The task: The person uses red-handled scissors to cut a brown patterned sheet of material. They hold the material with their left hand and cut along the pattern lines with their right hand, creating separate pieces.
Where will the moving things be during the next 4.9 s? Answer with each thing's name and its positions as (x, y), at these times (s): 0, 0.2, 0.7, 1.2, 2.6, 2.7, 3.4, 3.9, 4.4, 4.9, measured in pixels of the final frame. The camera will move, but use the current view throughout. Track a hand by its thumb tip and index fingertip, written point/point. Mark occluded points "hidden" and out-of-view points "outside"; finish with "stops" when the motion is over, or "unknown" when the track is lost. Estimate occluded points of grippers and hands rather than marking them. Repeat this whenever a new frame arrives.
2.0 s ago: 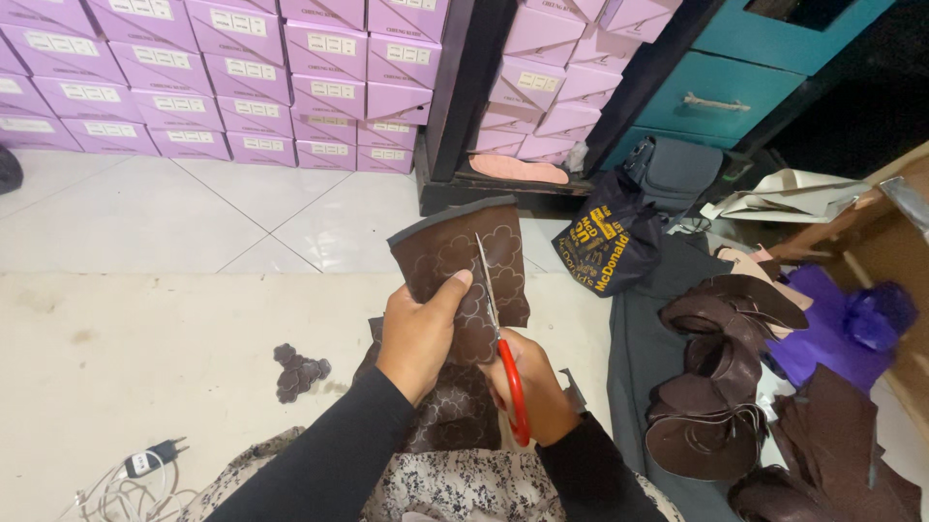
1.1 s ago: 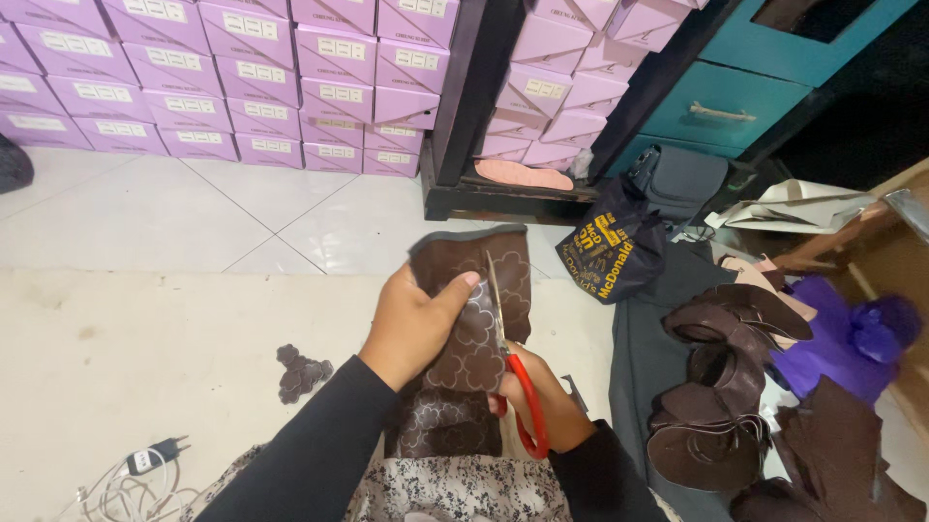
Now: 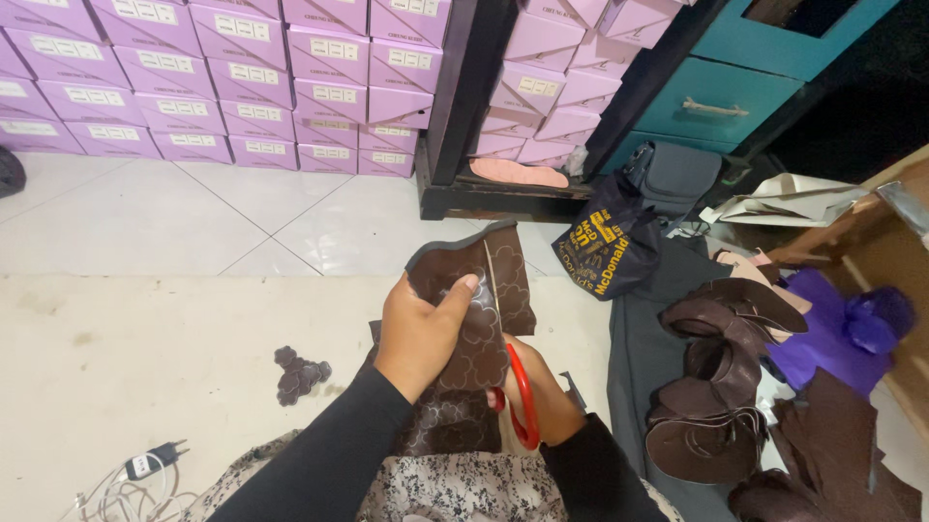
red-handled scissors: (507, 345) (504, 342) (507, 352) (508, 367) (503, 348) (503, 348) (490, 345) stops
brown flower-patterned sheet piece: (473, 302) (472, 301) (469, 300) (466, 299) (465, 305) (465, 305) (452, 309) (459, 318) stops
right hand: (485, 348)/(476, 361) (496, 363)/(472, 354) (480, 352)/(473, 364) (477, 354)/(472, 368) (480, 359)/(472, 365) (482, 357)/(474, 365) (491, 374)/(485, 375) (487, 366)/(480, 373) (478, 365)/(472, 369) (476, 363)/(471, 371)

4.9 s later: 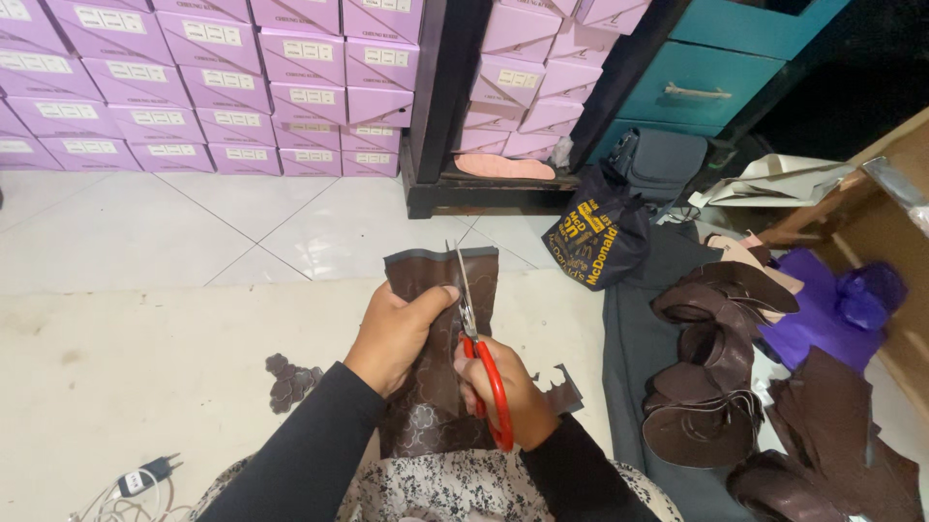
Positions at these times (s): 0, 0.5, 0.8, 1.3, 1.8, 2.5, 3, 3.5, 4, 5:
red-handled scissors: (473, 339) (472, 340) (470, 339) (470, 338) (471, 336) (484, 327) (481, 330) (490, 316) (516, 305) (478, 332)
brown flower-patterned sheet piece: (444, 322) (441, 322) (440, 321) (443, 326) (441, 329) (455, 338) (449, 333) (459, 341) (457, 321) (379, 197)
left hand: (450, 291)/(454, 284) (445, 289)/(451, 286) (442, 288)/(447, 283) (446, 298)/(450, 295) (444, 299)/(450, 295) (463, 304)/(471, 303) (445, 289)/(453, 286) (464, 308)/(468, 296) (439, 293)/(455, 299) (412, 261)/(411, 240)
right hand: (463, 360)/(458, 368) (463, 362)/(460, 372) (459, 358)/(459, 372) (457, 357)/(467, 373) (459, 356)/(470, 377) (476, 342)/(464, 353) (476, 350)/(460, 351) (485, 325)/(477, 340) (485, 337)/(494, 331) (449, 356)/(456, 353)

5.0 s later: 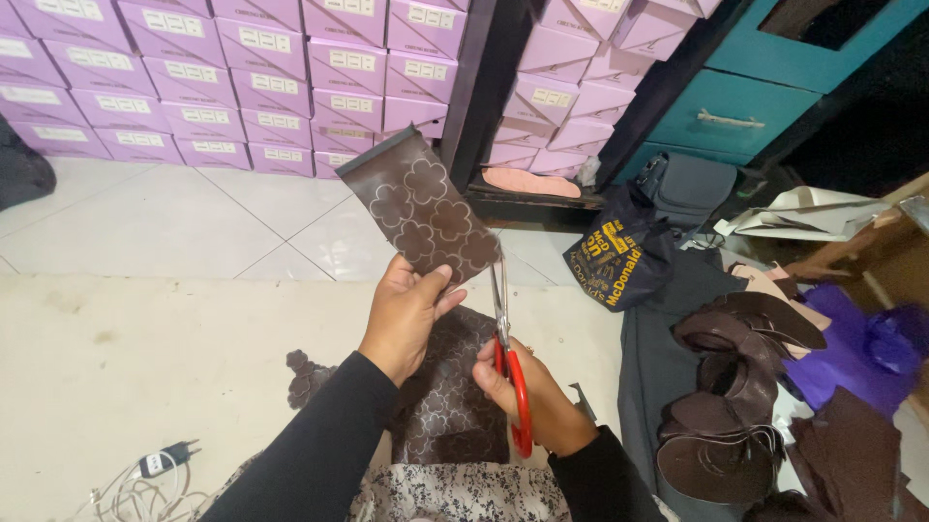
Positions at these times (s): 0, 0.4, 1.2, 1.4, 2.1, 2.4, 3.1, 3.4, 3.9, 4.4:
red-handled scissors: (505, 345) (506, 347) (509, 348) (509, 348) (509, 348) (507, 350) (499, 360) stops
brown flower-patterned sheet piece: (420, 207) (458, 219) (459, 219) (459, 218) (454, 216) (451, 217) (465, 247) stops
left hand: (447, 271)/(446, 250) (468, 284)/(470, 266) (470, 285)/(472, 264) (470, 284)/(473, 264) (468, 282)/(468, 268) (466, 282)/(466, 266) (471, 303)/(471, 289) stops
right hand: (476, 367)/(482, 364) (486, 361)/(482, 363) (500, 350)/(492, 374) (500, 350)/(502, 384) (495, 348)/(501, 382) (492, 349)/(499, 382) (487, 364)/(477, 387) (482, 362)/(486, 390) stops

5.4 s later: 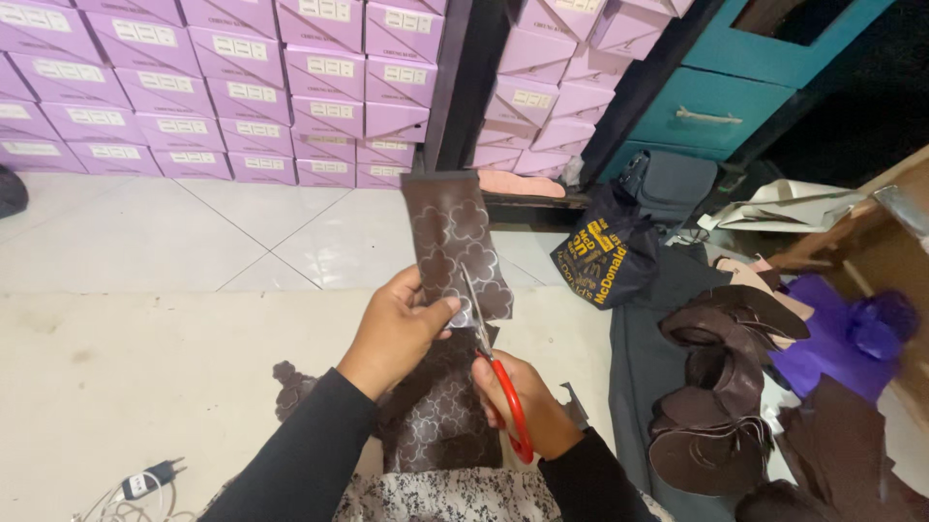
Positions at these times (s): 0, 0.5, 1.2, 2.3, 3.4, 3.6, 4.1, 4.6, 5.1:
brown flower-patterned sheet piece: (456, 248) (466, 251) (460, 255) (466, 278) (464, 272) (463, 271) (467, 275) (462, 265) (466, 277)
left hand: (457, 303)/(458, 275) (462, 304)/(465, 276) (454, 298)/(458, 270) (458, 309)/(443, 266) (452, 308)/(436, 272) (452, 307)/(437, 272) (456, 309)/(453, 299) (456, 303)/(457, 288) (457, 301)/(461, 292)

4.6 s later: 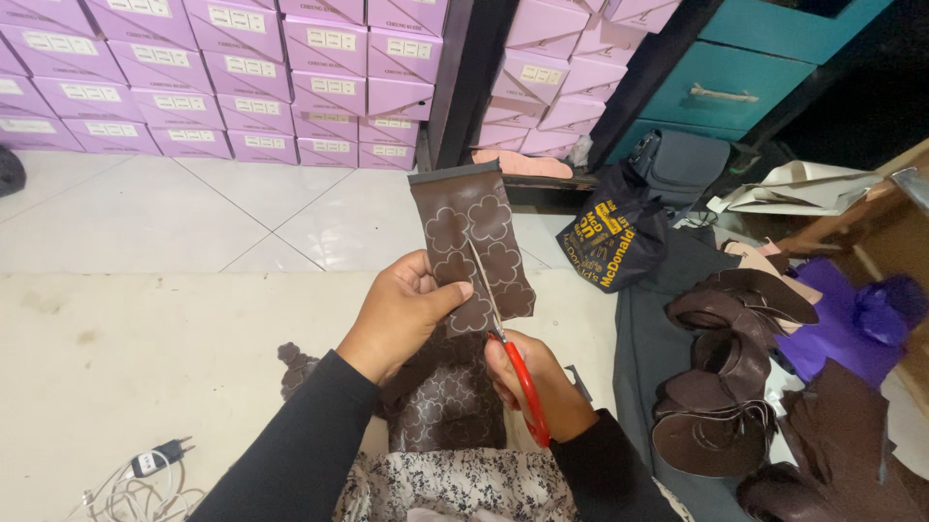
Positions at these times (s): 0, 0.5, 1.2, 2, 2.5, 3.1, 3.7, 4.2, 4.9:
brown flower-patterned sheet piece: (472, 248) (475, 261) (473, 254) (472, 252) (472, 254) (475, 264) (469, 260) (464, 267) (467, 273)

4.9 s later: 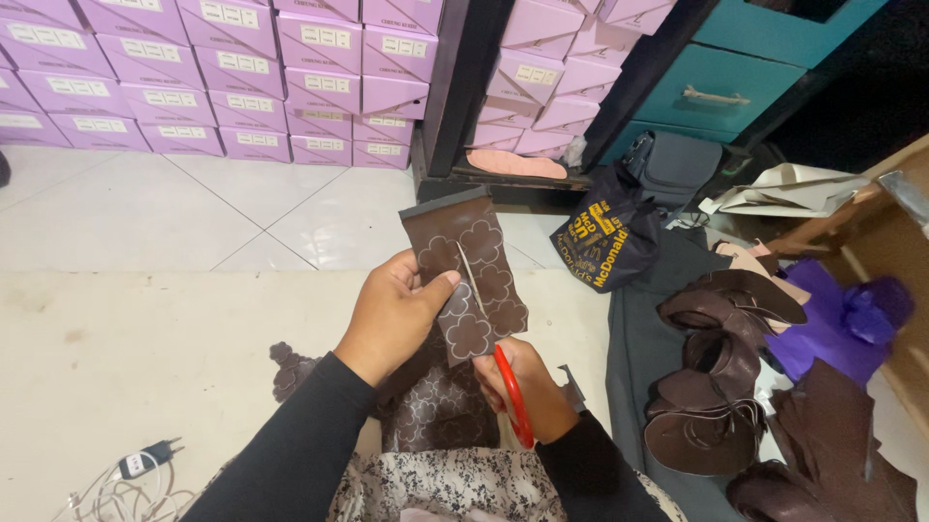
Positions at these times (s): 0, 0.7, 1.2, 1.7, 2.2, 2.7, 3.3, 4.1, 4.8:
red-handled scissors: (496, 349) (477, 348) (493, 350) (504, 360) (500, 350) (496, 347) (500, 345) (502, 350) (508, 396)
brown flower-patterned sheet piece: (463, 274) (459, 280) (465, 291) (468, 287) (464, 282) (461, 281) (473, 290) (475, 303) (479, 294)
left hand: (455, 277)/(460, 269) (443, 274)/(439, 270) (457, 285)/(463, 282) (460, 282)/(469, 275) (453, 275)/(463, 268) (450, 275)/(460, 267) (462, 287)/(471, 281) stops
right hand: (476, 354)/(490, 377) (483, 342)/(454, 382) (472, 358)/(460, 370) (470, 361)/(472, 368) (480, 365)/(477, 373) (471, 357)/(467, 370) (471, 352)/(470, 365) (477, 363)/(467, 364) (478, 347)/(471, 350)

